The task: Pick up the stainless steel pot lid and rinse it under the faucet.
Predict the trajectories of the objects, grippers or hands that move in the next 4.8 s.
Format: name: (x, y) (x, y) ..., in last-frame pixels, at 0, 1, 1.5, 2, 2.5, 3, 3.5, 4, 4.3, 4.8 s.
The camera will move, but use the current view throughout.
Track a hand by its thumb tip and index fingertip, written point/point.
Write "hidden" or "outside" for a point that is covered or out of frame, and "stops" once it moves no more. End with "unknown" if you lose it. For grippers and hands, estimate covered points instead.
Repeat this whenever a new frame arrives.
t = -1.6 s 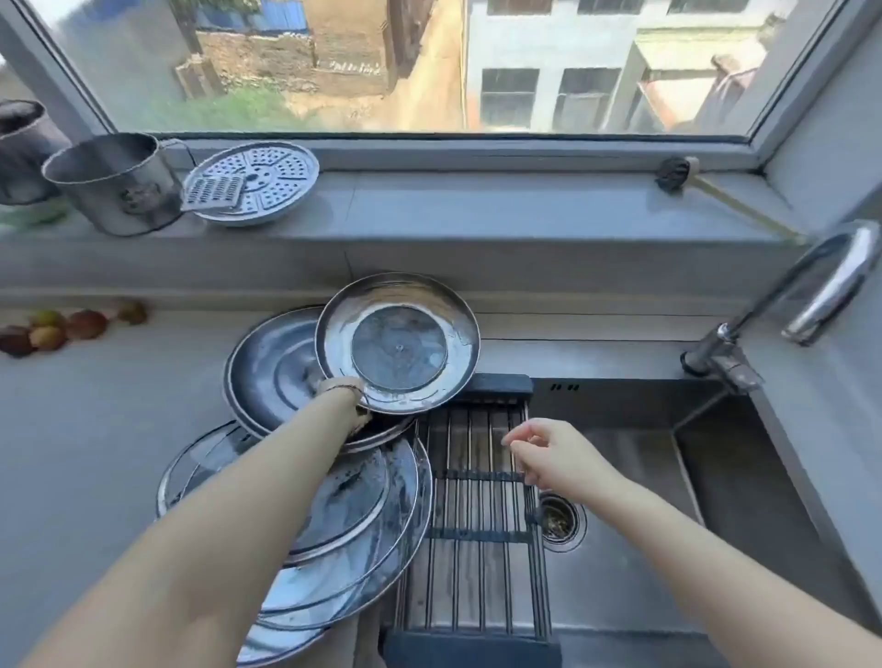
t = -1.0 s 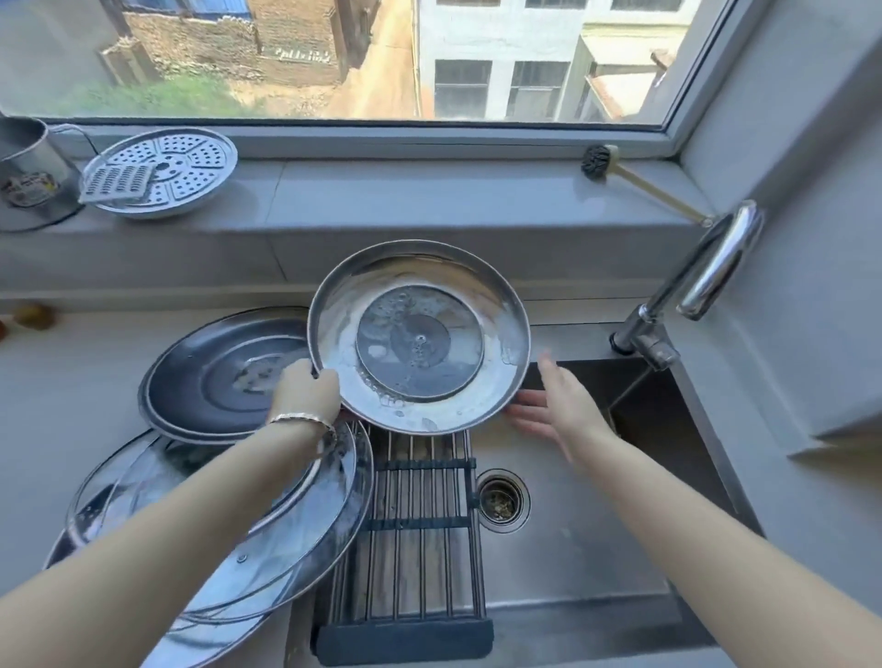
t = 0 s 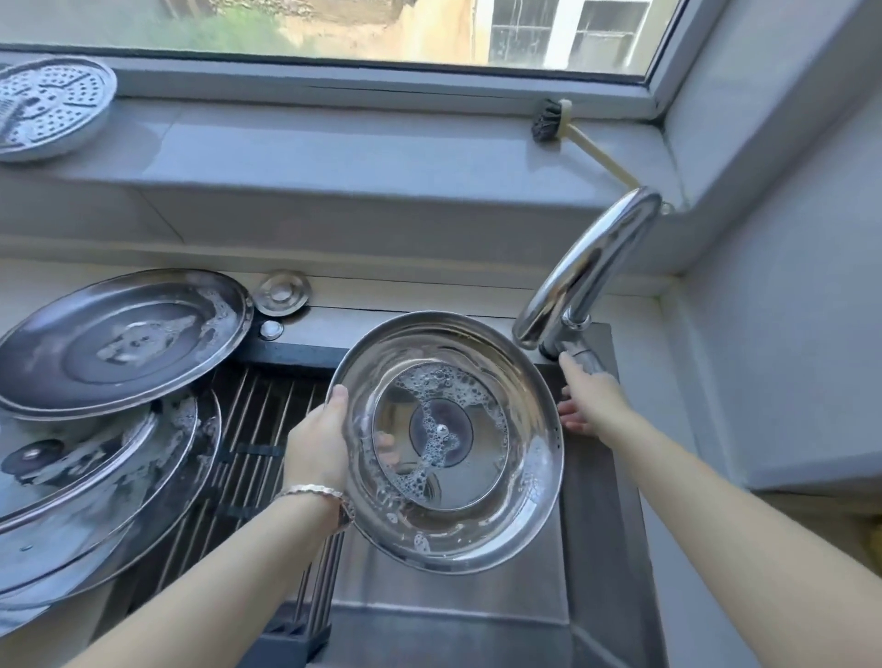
stainless steel pot lid with dark knob: (444, 437) (450, 433) (460, 456) (457, 474) (387, 447) (378, 476) (458, 500) (466, 504) (446, 498) (440, 458)
left hand: (342, 386)/(367, 412) (359, 368)/(378, 421) (347, 401)/(376, 438) (339, 422)/(368, 450) (322, 421)/(332, 414) (294, 429)/(300, 444) (338, 427)/(369, 470) (342, 426)/(367, 474) (335, 418)/(332, 484) (334, 401)/(343, 465)
right hand: (562, 357)/(558, 390) (544, 380)/(574, 353) (381, 497)/(394, 416) (347, 503)/(367, 410) (472, 512)/(471, 508) (427, 512)/(449, 461) (344, 515)/(343, 440) (389, 441)/(405, 386) (422, 428)/(451, 377) (460, 416)/(517, 398)

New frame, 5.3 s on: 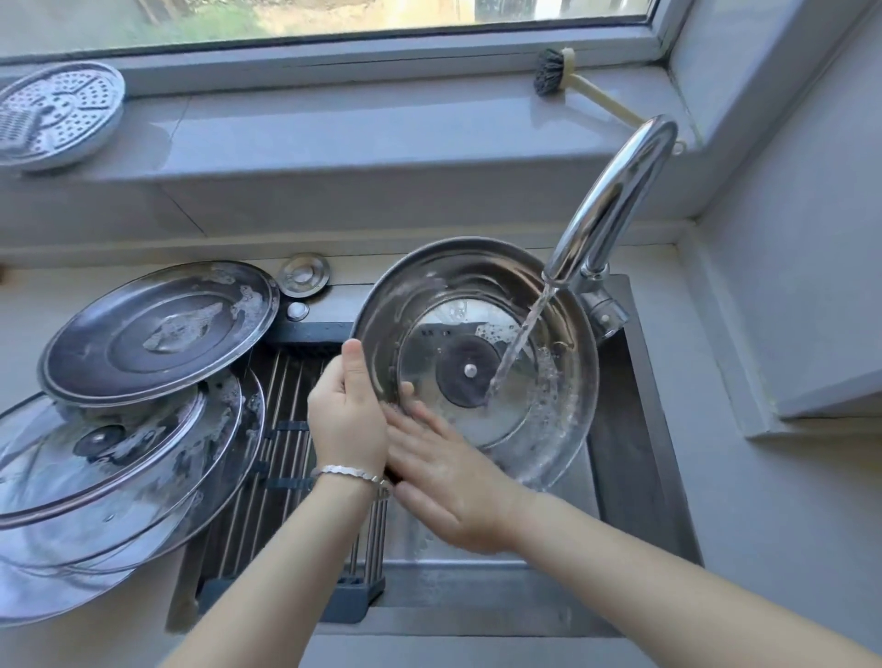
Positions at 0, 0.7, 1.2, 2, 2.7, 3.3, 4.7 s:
stainless steel pot lid with dark knob: (471, 369) (427, 405) (496, 489) (484, 433) (437, 386) (440, 402) (429, 363)
left hand: (346, 337)/(373, 388) (333, 356)/(355, 405) (441, 421)/(413, 416) (385, 386)/(432, 408) (318, 372)/(381, 376) (327, 379)/(384, 386) (321, 333)/(384, 343)
right hand: (390, 475)/(364, 419) (485, 529)/(474, 495) (543, 502)/(552, 487) (423, 382)/(449, 333) (477, 390)/(506, 353) (498, 385)/(509, 351) (424, 462)/(405, 414)

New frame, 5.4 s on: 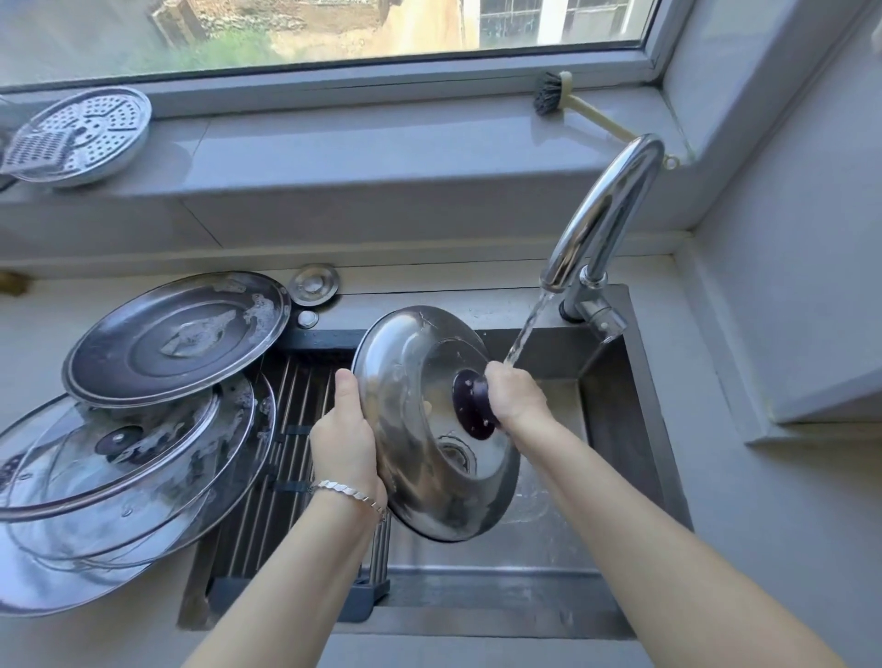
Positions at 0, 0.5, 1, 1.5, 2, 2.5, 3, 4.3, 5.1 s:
stainless steel pot lid with dark knob: (438, 417) (475, 427) (504, 412) (467, 422) (480, 443) (535, 439) (446, 408) (501, 470) (379, 423)
left hand: (341, 361)/(387, 393) (356, 404)/(412, 411) (416, 414)/(461, 430) (371, 351)/(382, 378) (381, 376)/(398, 386) (439, 441)/(486, 474) (391, 388)/(381, 406) (365, 490)/(369, 490) (277, 530)/(283, 524)
right hand: (492, 362)/(477, 382) (560, 383)/(540, 390) (563, 360)/(576, 328) (539, 408)/(500, 434) (582, 397)/(559, 404) (585, 322)/(597, 353) (576, 358)/(575, 342) (544, 405)/(542, 423) (427, 385)/(424, 396)

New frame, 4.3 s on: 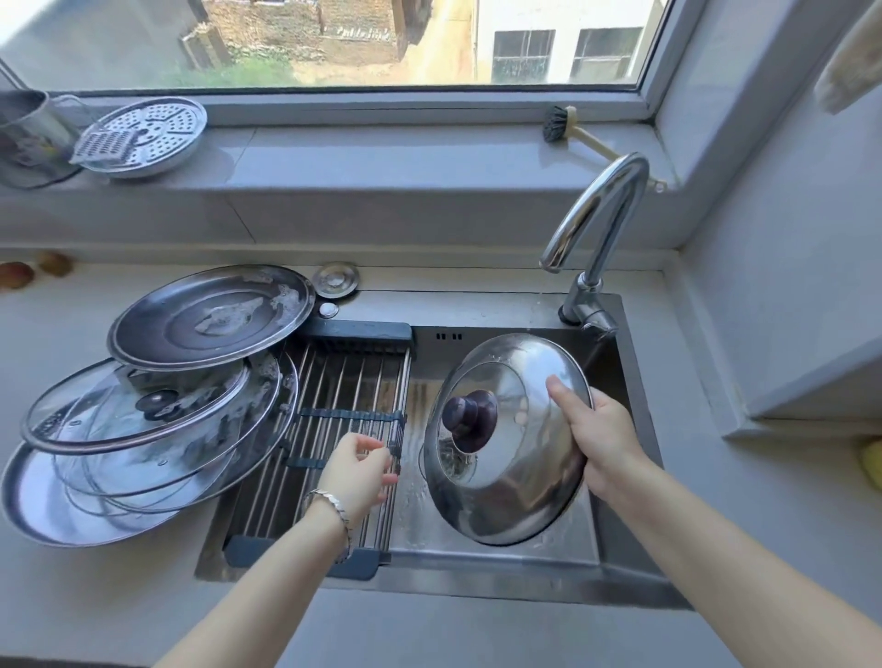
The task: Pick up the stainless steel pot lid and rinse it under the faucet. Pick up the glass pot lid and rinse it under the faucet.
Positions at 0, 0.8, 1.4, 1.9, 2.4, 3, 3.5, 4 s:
stainless steel pot lid with dark knob: (503, 435) (392, 400) (372, 417) (358, 410) stops
glass pot lid with black knob: (141, 404) (141, 404) (141, 404) (141, 404) (163, 406) (251, 418) (338, 400) (445, 418)
soapy stainless steel plate: (212, 317) (212, 317) (212, 317) (212, 317) (212, 317) (203, 316) (187, 316) (194, 317)
left hand: (380, 450)/(386, 447) (296, 487)/(302, 481) (310, 463)/(312, 460) (241, 398)/(247, 398) (151, 332)/(170, 343) (113, 323)/(135, 348) (199, 355)/(169, 352) (355, 376)/(376, 394)
right hand: (543, 377)/(541, 392) (439, 365)/(435, 376) (412, 387)/(427, 403) (305, 394)/(309, 399) (200, 412)/(208, 396) (318, 404)/(305, 396) (410, 403)/(381, 365) (526, 418)/(514, 390)

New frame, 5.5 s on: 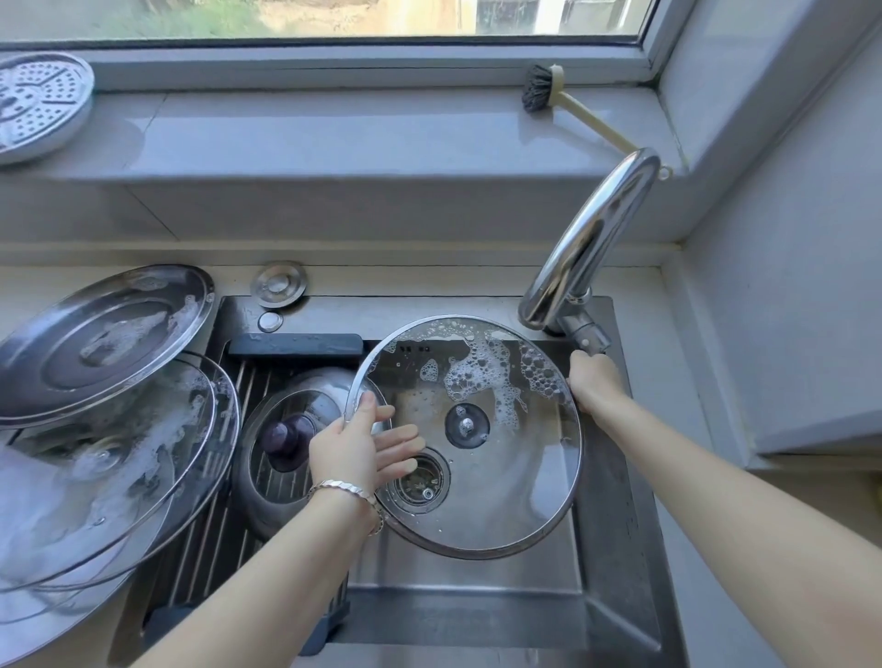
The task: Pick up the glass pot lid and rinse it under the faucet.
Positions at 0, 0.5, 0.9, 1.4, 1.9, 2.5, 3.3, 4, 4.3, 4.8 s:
glass pot lid with black knob: (466, 434) (460, 440) (454, 446) (459, 454) (469, 463) (434, 426) (486, 478) (467, 450) (450, 396) (499, 479)
left hand: (371, 388)/(395, 410) (371, 393)/(393, 414) (369, 400)/(390, 419) (370, 412)/(393, 431) (377, 399)/(396, 431) (400, 370)/(399, 404) (400, 423)/(409, 451) (394, 386)/(405, 416) (411, 361)/(400, 371) (401, 458)/(414, 466)
right hand: (577, 358)/(570, 372) (570, 347)/(574, 362) (404, 464)/(423, 389) (417, 469)/(413, 389) (441, 375)/(480, 325) (492, 466)/(473, 485) (397, 416)/(418, 352) (471, 378)/(509, 333) (506, 446)/(503, 431) (586, 402)/(576, 425)

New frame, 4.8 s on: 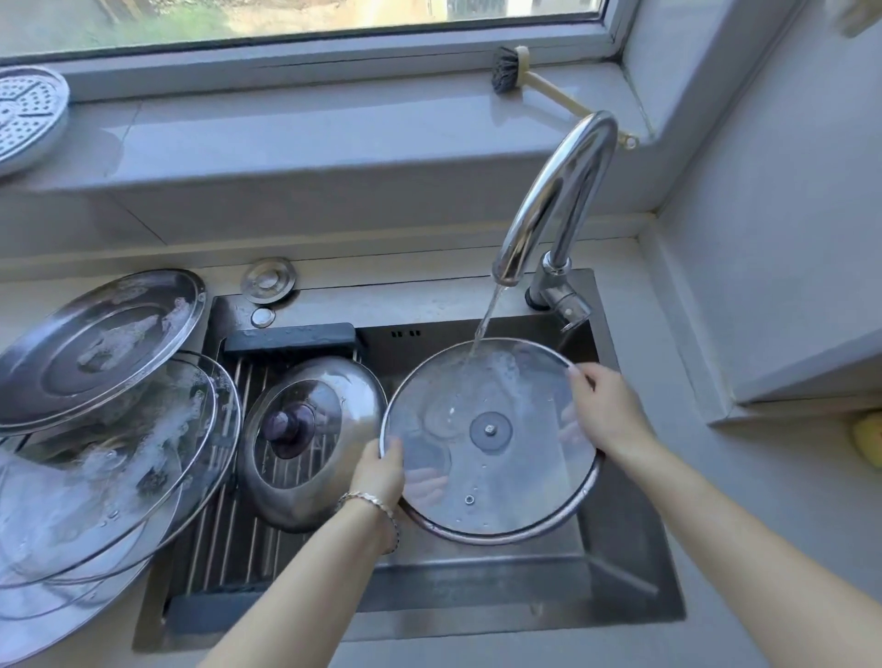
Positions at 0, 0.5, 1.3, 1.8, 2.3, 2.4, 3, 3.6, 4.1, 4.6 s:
glass pot lid with black knob: (491, 438) (485, 422) (472, 432) (465, 390) (432, 368) (432, 370) (429, 377) (474, 438) (465, 402) (418, 353)
left hand: (399, 433)/(412, 440) (442, 433)/(409, 369) (410, 395)/(451, 410) (368, 368)/(431, 368) (328, 367)/(393, 369) (330, 370)/(396, 369) (321, 373)/(389, 375) (368, 384)/(425, 420) (379, 359)/(436, 385) (322, 349)/(392, 356)
right hand: (571, 365)/(563, 389) (571, 381)/(555, 379) (477, 376)/(497, 347) (393, 396)/(385, 351) (434, 437)/(466, 365) (466, 388)/(499, 336) (429, 429)/(445, 369) (465, 336)/(447, 298) (387, 396)/(388, 335) (471, 380)/(503, 341)

